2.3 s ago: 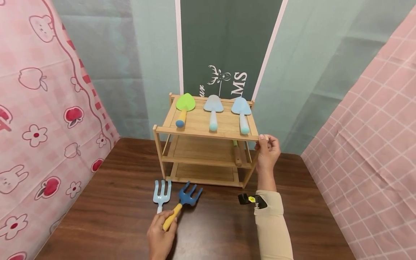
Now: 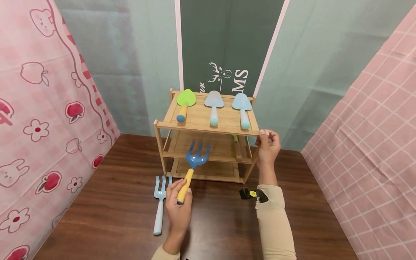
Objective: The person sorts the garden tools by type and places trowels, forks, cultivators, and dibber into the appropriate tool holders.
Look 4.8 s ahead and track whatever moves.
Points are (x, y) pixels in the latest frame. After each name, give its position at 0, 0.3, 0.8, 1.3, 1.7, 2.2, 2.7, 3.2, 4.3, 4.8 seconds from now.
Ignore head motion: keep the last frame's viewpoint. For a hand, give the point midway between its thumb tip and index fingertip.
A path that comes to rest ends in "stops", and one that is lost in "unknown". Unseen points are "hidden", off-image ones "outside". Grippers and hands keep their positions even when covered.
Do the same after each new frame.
dark blue garden fork with yellow handle: (191, 170) (194, 164) (198, 155) (198, 151) (200, 149) (205, 142) (208, 141) (208, 141) (211, 139) (211, 138)
left hand: (191, 188) (194, 181) (200, 169) (199, 162) (203, 159) (208, 152) (210, 151) (211, 154) (215, 155) (216, 156)

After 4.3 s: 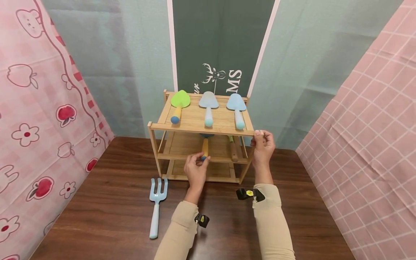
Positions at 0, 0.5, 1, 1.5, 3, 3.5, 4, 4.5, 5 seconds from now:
left hand: (210, 156) (211, 157) (212, 160) (213, 165) (194, 196) (185, 200) (178, 209) (170, 209) (163, 212)

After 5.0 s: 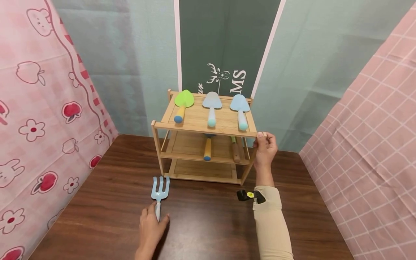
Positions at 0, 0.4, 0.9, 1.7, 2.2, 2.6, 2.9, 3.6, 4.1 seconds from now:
light blue garden fork: (159, 202) (158, 203) (158, 203) (158, 198) (158, 198) (157, 199) (158, 200) (156, 192) (155, 191)
left hand: (164, 211) (161, 217) (158, 218) (156, 211) (155, 211) (154, 212) (156, 212) (154, 207) (151, 207)

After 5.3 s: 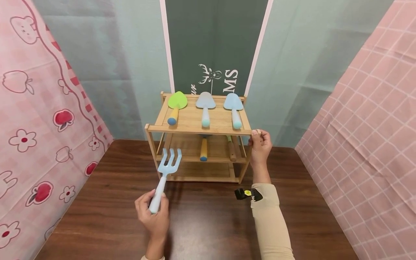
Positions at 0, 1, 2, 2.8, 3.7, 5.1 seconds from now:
light blue garden fork: (162, 179) (168, 168) (171, 152) (176, 144) (178, 145) (178, 142)
left hand: (160, 195) (169, 184) (171, 165) (176, 153) (176, 156) (180, 158)

